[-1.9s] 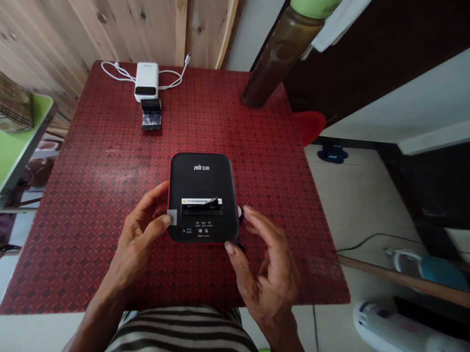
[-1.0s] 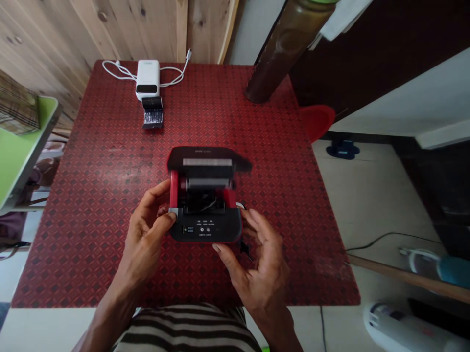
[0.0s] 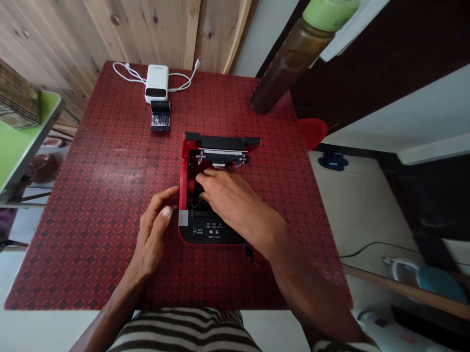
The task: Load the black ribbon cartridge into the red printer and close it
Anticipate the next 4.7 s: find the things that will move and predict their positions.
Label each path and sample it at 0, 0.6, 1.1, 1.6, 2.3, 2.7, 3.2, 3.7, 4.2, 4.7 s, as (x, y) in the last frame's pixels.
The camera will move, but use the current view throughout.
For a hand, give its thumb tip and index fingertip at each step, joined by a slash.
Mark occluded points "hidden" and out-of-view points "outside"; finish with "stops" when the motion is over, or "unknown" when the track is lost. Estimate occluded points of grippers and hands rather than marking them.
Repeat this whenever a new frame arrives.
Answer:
black ribbon roll with white core: (201, 190) (257, 184) (246, 182) stops
black ribbon roll with white core: (247, 214) (247, 214) (247, 214) (247, 214) (267, 216) (210, 195) (204, 192) (204, 192) (210, 193) hidden
left hand: (169, 204)/(179, 189) (171, 204)/(178, 189) (173, 203)/(179, 188) (173, 203)/(179, 188) (177, 202)/(180, 189) (177, 204)/(181, 191) (177, 205)/(181, 192) (175, 203)/(181, 193) (171, 138)/(184, 136) (192, 192)/(181, 170)
right hand: (207, 186)/(194, 190) (252, 185)/(254, 176) (238, 186)/(241, 179) (240, 193)/(237, 174) (263, 220)/(255, 206) (220, 199)/(208, 197) (209, 186)/(201, 193) (213, 197)/(194, 200) (225, 211)/(212, 217) (222, 223)/(213, 224)

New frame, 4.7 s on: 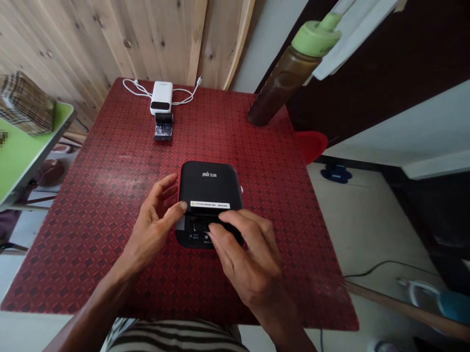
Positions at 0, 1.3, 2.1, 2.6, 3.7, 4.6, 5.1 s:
black ribbon roll with white core: (242, 190) (242, 190) (242, 190) (242, 190) (242, 190) (242, 190) (253, 186)
black ribbon roll with white core: hidden hidden (206, 197) (206, 197) (287, 212) (244, 221) (244, 221)
left hand: (189, 197)/(181, 176) (185, 213)/(181, 189) (186, 210)/(182, 188) (179, 216)/(181, 191) stops
right hand: (218, 228)/(209, 229) (218, 255)/(236, 232) (222, 247)/(231, 229) (221, 200)/(210, 200) (272, 215)/(281, 204) (262, 215)/(253, 205) (242, 193)/(241, 184)

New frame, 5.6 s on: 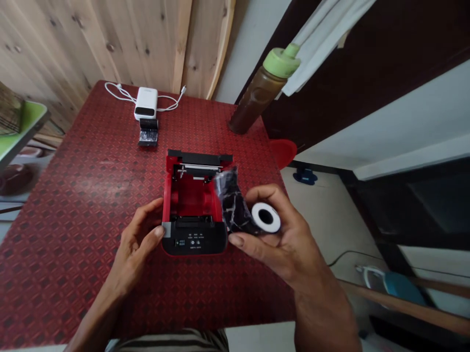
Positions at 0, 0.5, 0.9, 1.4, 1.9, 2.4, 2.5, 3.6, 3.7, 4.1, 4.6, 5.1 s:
black ribbon roll with white core: (261, 217) (195, 201) (189, 199) (189, 209) (190, 204) hidden hidden hidden hidden hidden (191, 205) (185, 210)
left hand: (165, 222)/(165, 201) (163, 223)/(166, 202) (165, 222)/(167, 203) (162, 219)/(164, 201) (164, 158)/(172, 157) (178, 209)/(167, 182) (179, 211)/(171, 186) (168, 223)/(165, 196) (167, 224)/(165, 196) (168, 221)/(167, 196) (169, 221)/(166, 196) (157, 221)/(164, 197)
right hand: (225, 238)/(243, 209) (206, 210)/(193, 194) (196, 200)/(186, 197) (203, 201)/(180, 199) (206, 215)/(194, 218) (208, 234)/(198, 226) (209, 232)/(198, 227) (203, 253)/(235, 221) (204, 252)/(235, 221) (201, 253)/(235, 223) (203, 254)/(232, 224) (193, 202)/(182, 206)

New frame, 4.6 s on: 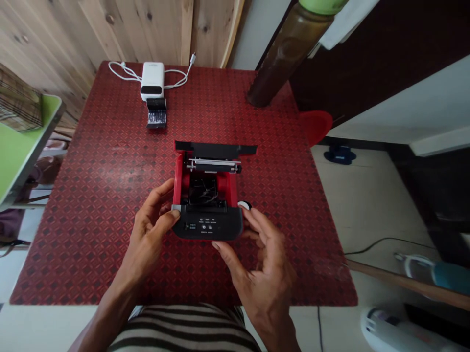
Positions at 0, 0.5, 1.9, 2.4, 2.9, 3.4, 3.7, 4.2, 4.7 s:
black ribbon roll with white core: (203, 189) (198, 194) (245, 168) (245, 174) (245, 182) stops
black ribbon roll with white core: (244, 206) (244, 206) (244, 206) (244, 206) (244, 206) (244, 206) (246, 209) (278, 211) (198, 181)
left hand: (181, 205)/(177, 179) (169, 205)/(176, 180) (168, 202)/(173, 182) (168, 202)/(173, 182) (167, 201)/(173, 182) (168, 201)/(173, 182) (168, 202)/(173, 182) (169, 202)/(174, 184) (172, 203)/(177, 185)
right hand: (217, 238)/(251, 208) (206, 185)/(194, 190) (239, 172)/(244, 165) (235, 182)/(233, 171) (238, 187)/(238, 187) (241, 192)/(236, 176) (254, 206)/(245, 198) (264, 218)/(259, 201) (208, 185)/(200, 189)

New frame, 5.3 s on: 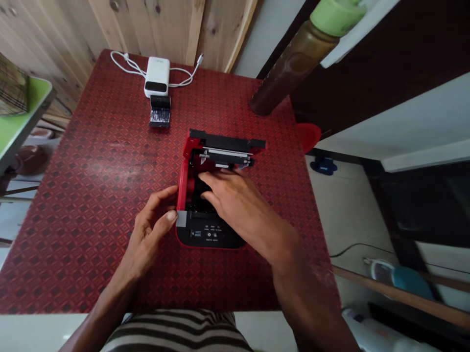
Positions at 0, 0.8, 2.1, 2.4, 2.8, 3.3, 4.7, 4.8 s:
black ribbon roll with white core: (203, 189) (213, 195) (215, 202) hidden hidden hidden (213, 177) (213, 177)
left hand: (177, 208)/(180, 189) (180, 176)/(175, 146) (188, 168)/(197, 160) (190, 193)/(190, 179) (191, 197)/(184, 170) (186, 203)/(182, 176) (180, 209)/(179, 184) (172, 206)/(176, 185)
right hand: (206, 188)/(197, 191) (229, 209)/(220, 224) (230, 224)/(221, 224) (229, 228)/(221, 229) (227, 227)/(223, 227) (236, 234)/(238, 222) (249, 208)/(251, 186) (238, 195)/(239, 178)

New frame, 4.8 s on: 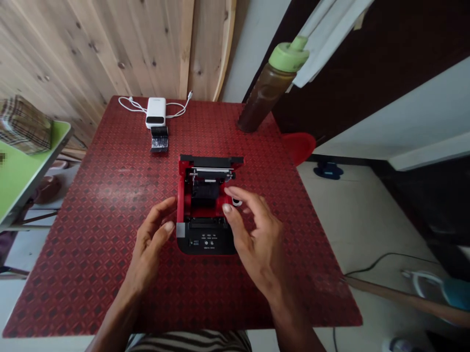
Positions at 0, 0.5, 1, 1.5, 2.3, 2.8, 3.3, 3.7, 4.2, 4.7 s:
black ribbon roll with white core: (236, 200) (236, 200) (236, 200) (236, 200) (236, 200) (236, 200) (241, 199) (313, 221) (221, 221) (198, 201)
black ribbon roll with white core: (205, 192) (205, 192) (198, 200) (216, 205) (243, 231) (242, 232) (242, 232) (242, 232) hidden hidden
right hand: (226, 205)/(227, 191) (221, 196)/(213, 202) (206, 202)/(200, 207) (220, 208)/(216, 202) (238, 238)/(234, 237) (260, 233)/(251, 217) (233, 205)/(235, 200) (280, 225)/(279, 208) (222, 225)/(217, 216) (211, 202)/(199, 206)

